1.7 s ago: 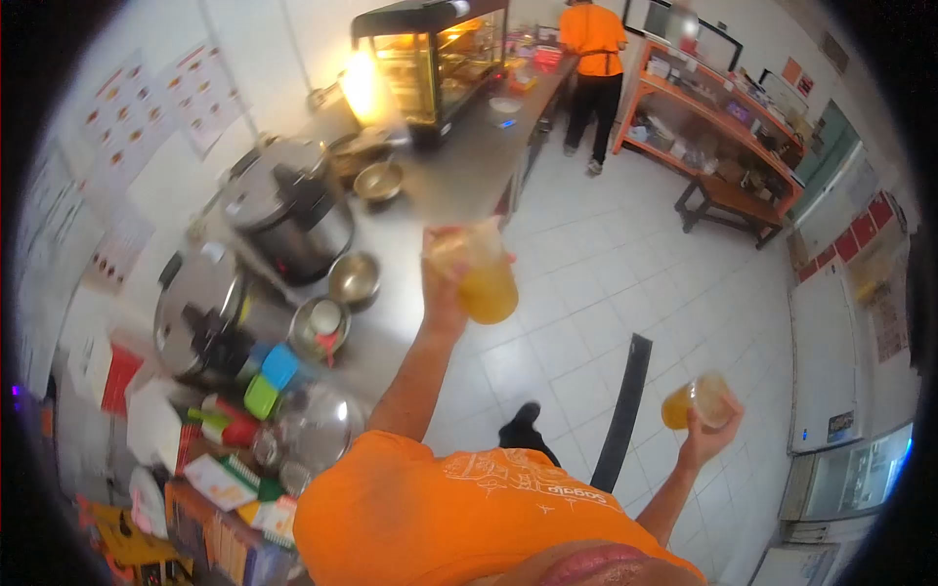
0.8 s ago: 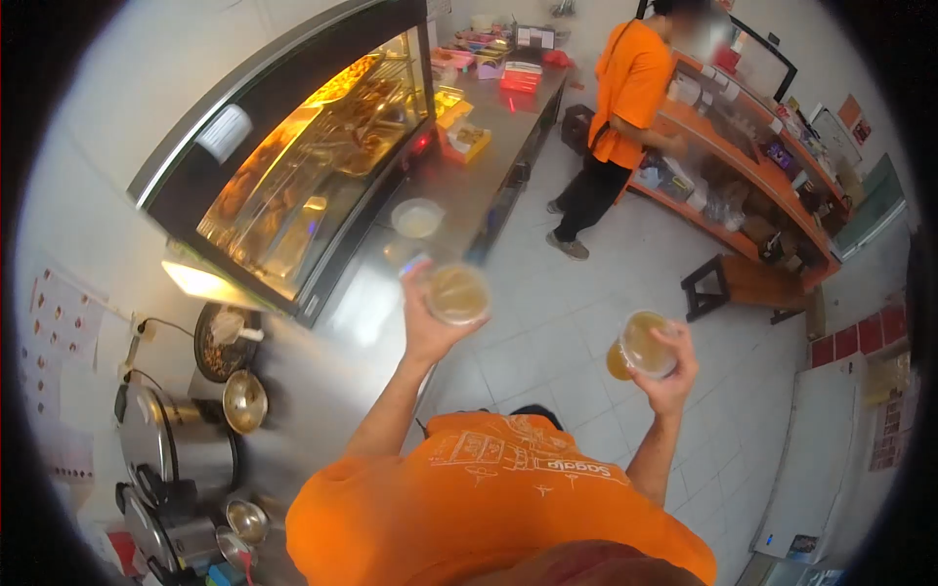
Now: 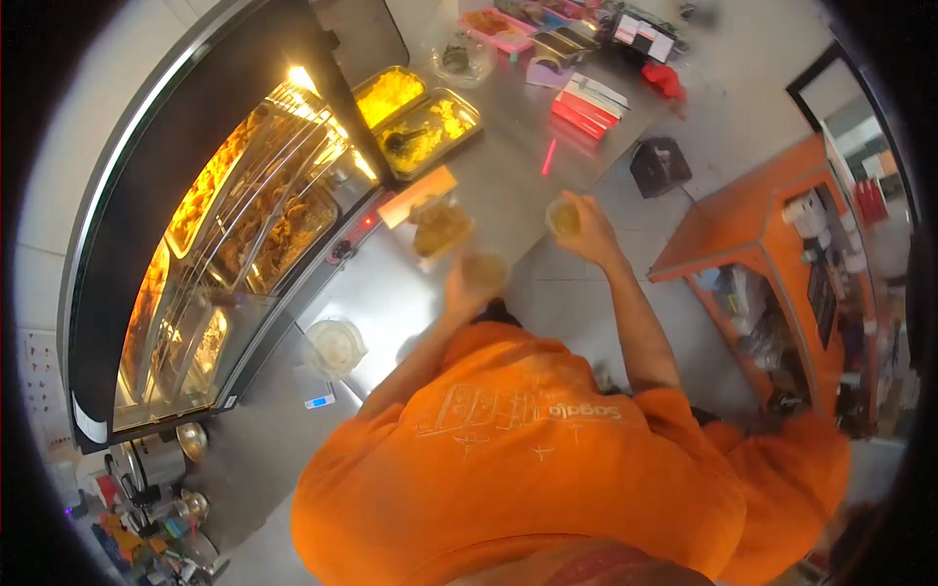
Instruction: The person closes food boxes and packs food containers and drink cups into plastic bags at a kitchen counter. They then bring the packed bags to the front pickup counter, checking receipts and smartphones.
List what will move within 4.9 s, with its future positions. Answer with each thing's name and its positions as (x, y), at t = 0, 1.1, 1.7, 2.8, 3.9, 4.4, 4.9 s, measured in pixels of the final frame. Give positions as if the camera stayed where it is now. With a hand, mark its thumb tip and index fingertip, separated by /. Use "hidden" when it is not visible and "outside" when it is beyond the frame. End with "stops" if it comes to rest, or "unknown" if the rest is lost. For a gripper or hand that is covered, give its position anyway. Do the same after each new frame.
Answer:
lidded plastic cup of yellow drink: (482, 272) (503, 130) stops
lidded plastic cup of yellow drink: (564, 220) (529, 111) stops
orange and white food box: (432, 220) (426, 220) (429, 223) (429, 223) (434, 214) (457, 209) (462, 216)
pink marker pen: (548, 157) (549, 157) (530, 189) (440, 287) (391, 280) stops
white paper receipt: hidden hidden (397, 291) (431, 294) hidden (434, 290) (434, 290)
left hand: (505, 287)/(471, 245) (463, 211)/(445, 229) (416, 290)/(408, 292) (453, 302)/(423, 302) (404, 210)/(380, 216) (420, 234)/(409, 216) (461, 242)/(445, 235)
right hand: (561, 238)/(567, 195) (561, 145)/(553, 140) (541, 189)/(535, 183) (452, 281)/(446, 283) (435, 178)/(440, 145) (487, 166)/(469, 156) (503, 206)/(489, 196)

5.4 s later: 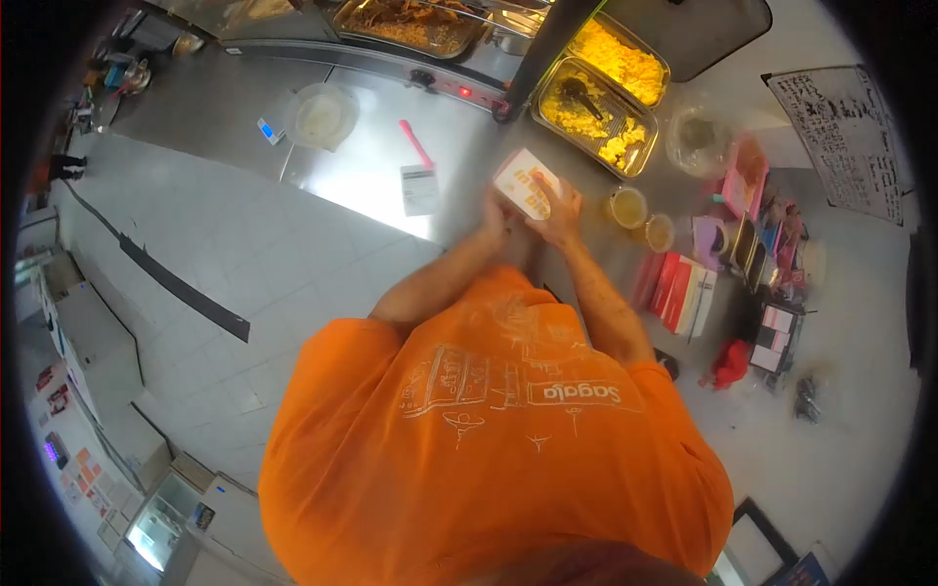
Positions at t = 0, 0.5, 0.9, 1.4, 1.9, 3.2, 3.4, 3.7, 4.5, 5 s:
orange and white food box: (528, 185) (547, 191) (549, 187) (546, 195) (530, 238) (707, 219) (690, 216) (630, 226) (529, 203) (529, 203)
white paper receipt: (419, 190) (419, 190) (419, 190) (419, 190) (419, 190) (419, 190) (419, 190) (419, 190) (420, 187) outside
sliding glass door of food warmer: (264, 18) (264, 18) (264, 18) (264, 18) (264, 18) (264, 18) (264, 18) (264, 18) (264, 18) outside
left hand: (484, 182)/(511, 185) (539, 212)/(531, 202) (539, 208)/(533, 201) (532, 200)/(531, 207) (519, 237)/(511, 218) (709, 266)/(722, 260) (688, 271)/(697, 253) (634, 282)/(663, 288) (425, 194)/(387, 179) (258, 11)/(262, 5)
right hand: (528, 219)/(538, 178) (555, 217)/(558, 185) (547, 219)/(544, 191) (540, 224)/(535, 198) (589, 252)/(600, 231) (760, 310)/(759, 307) (735, 287)/(739, 295) (678, 274)/(691, 274) (582, 278)/(584, 262) (577, 270)/(579, 256)

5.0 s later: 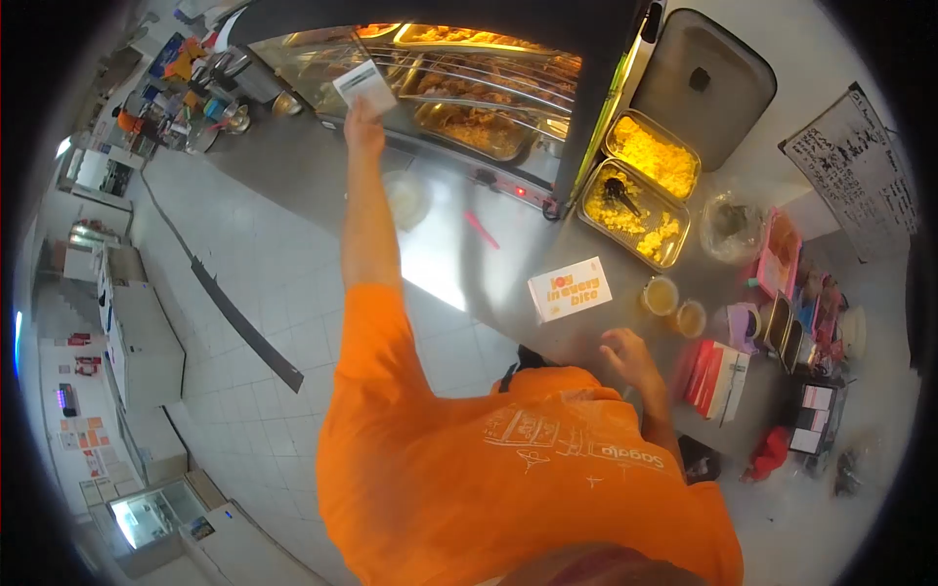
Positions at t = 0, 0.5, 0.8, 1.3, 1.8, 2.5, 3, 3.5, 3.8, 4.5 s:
white paper receipt: (365, 89) (439, 103) (506, 125) (564, 295) (578, 309) (578, 312) (591, 332) (612, 367) (600, 358) (602, 357)
sliding glass door of food warmer: (322, 76) (373, 78) (458, 93) (490, 112) stops
left hand: (356, 100)/(359, 94) (420, 101)/(429, 98) (488, 126)/(502, 117) (567, 288)/(562, 289) (576, 315)/(567, 324) (577, 311)/(562, 329) (584, 325)/(571, 333) (609, 364)/(603, 354) (616, 361)/(594, 348) (708, 372)/(689, 354)
right hand: (605, 349)/(608, 337) (626, 366)/(627, 356) (640, 370)/(642, 362) (765, 364)/(763, 362) (748, 361)/(745, 360) (576, 278)/(581, 281) (592, 304)/(612, 298) (622, 357)/(636, 340) (769, 419)/(765, 417) (836, 445)/(839, 444)

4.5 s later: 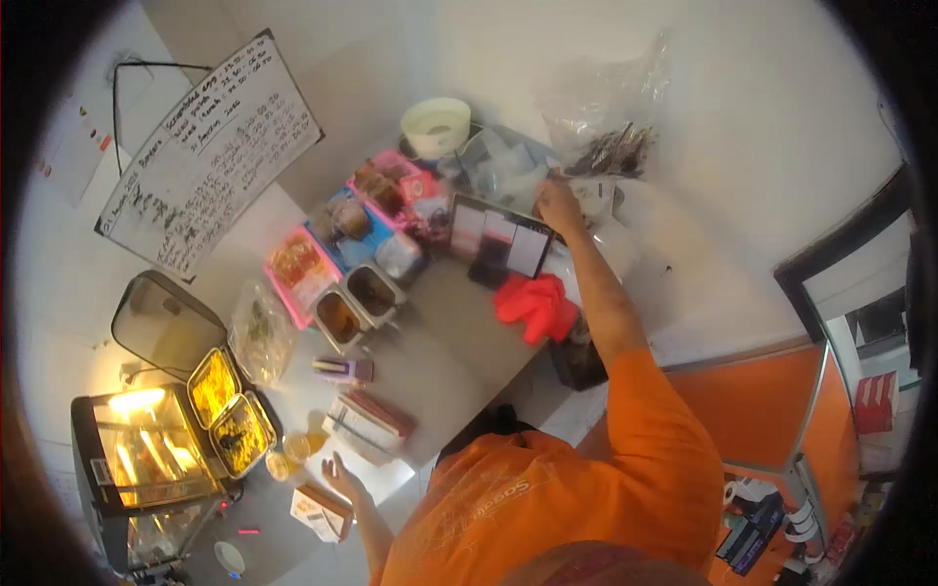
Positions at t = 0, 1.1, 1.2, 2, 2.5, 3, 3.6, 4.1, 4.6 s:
pack of clear plastic bags: (510, 164) (510, 164) (510, 164) (498, 157) (437, 224) (419, 320) (462, 291) (499, 134) (454, 211)
clear plastic bag: hidden hidden hidden hidden hidden hidden hidden (564, 209) (520, 207)
left hand: (334, 455)/(323, 459) (400, 256)/(391, 256) (405, 257)/(397, 255) (408, 304)/(402, 302) (398, 246)/(424, 233) (415, 327)/(419, 310) (461, 293)/(464, 285) (540, 146)/(526, 116) (511, 197)/(533, 193)
right hand: (538, 195)/(543, 184) (501, 160)/(500, 146) (501, 155)/(499, 141) (490, 170)/(488, 167) (476, 249)/(481, 249) (439, 282)/(435, 287) (569, 146)/(572, 139) (580, 184)/(574, 184) (539, 180)/(532, 178)

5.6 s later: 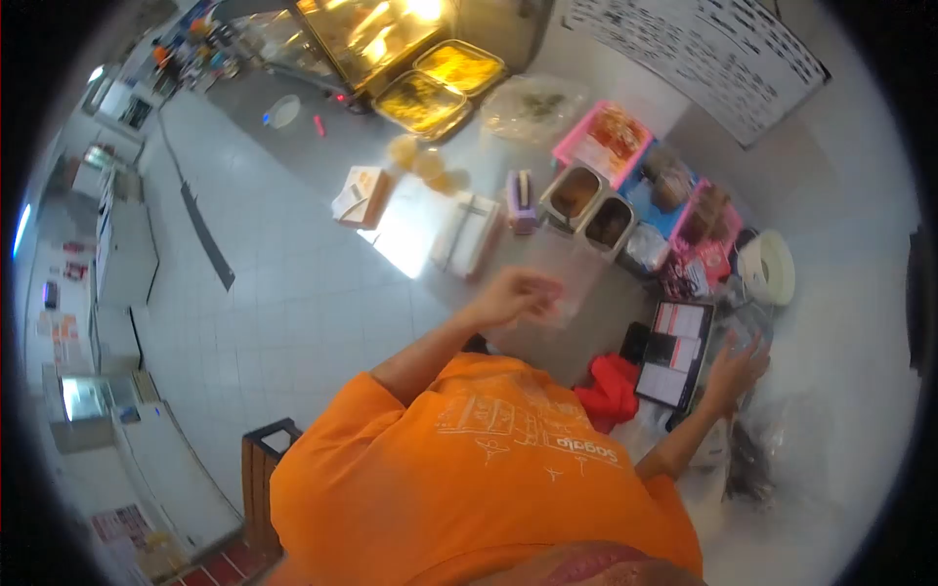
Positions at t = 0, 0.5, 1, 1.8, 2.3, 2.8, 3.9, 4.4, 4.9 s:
pack of clear plastic bags: (747, 334) (735, 350) stops
clear plastic bag: (557, 278) (474, 302) (379, 266) (568, 304) (603, 294) (588, 291) (505, 291) (416, 205) (329, 171)
left hand: (547, 297)/(560, 288) (420, 308)/(433, 306) (326, 241)/(333, 236) (525, 280)/(525, 261) (568, 269)/(570, 255) (550, 277)/(556, 278) (485, 284)/(484, 276) (397, 205)/(384, 208) (331, 171)/(333, 166)
right hand: (735, 336)/(766, 332) (541, 293)/(534, 281) (451, 263)/(456, 250) (631, 338)/(635, 329) (650, 320)/(646, 306) (636, 314)/(632, 301) (504, 284)/(507, 285) (436, 205)/(440, 202) (334, 162)/(332, 155)

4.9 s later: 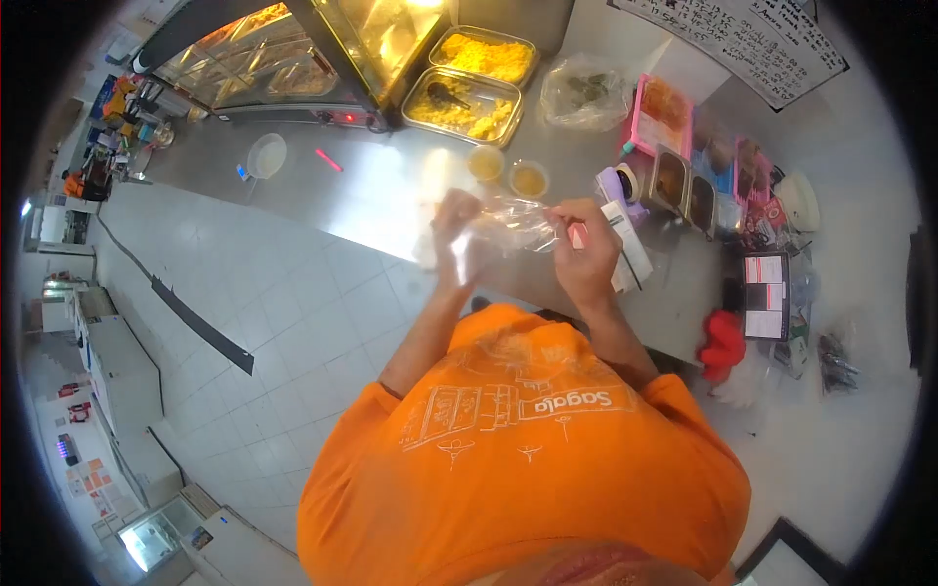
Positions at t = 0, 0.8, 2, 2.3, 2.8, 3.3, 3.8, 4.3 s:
lidded plastic cup of yellow drink: (528, 180) (528, 180) (528, 180) (528, 180) (528, 180) (528, 180) (523, 176) (540, 217)
clear plastic bag: (510, 227) (487, 215) (520, 212) (534, 211) (533, 216) (526, 234) (516, 242) (527, 252)
left hand: (484, 221)/(483, 215) (447, 221)/(448, 200) (498, 209)/(503, 208) (498, 208)/(505, 207) (513, 212)/(512, 200) (510, 219)/(511, 209) (500, 220)/(496, 219) (518, 207)/(532, 215)
right hand: (548, 219)/(551, 210) (545, 204)/(544, 185) (560, 190)/(560, 186) (544, 197)/(557, 181) (551, 201)/(554, 186) (541, 225)/(531, 217) (523, 198)/(531, 155) (537, 223)/(549, 191)

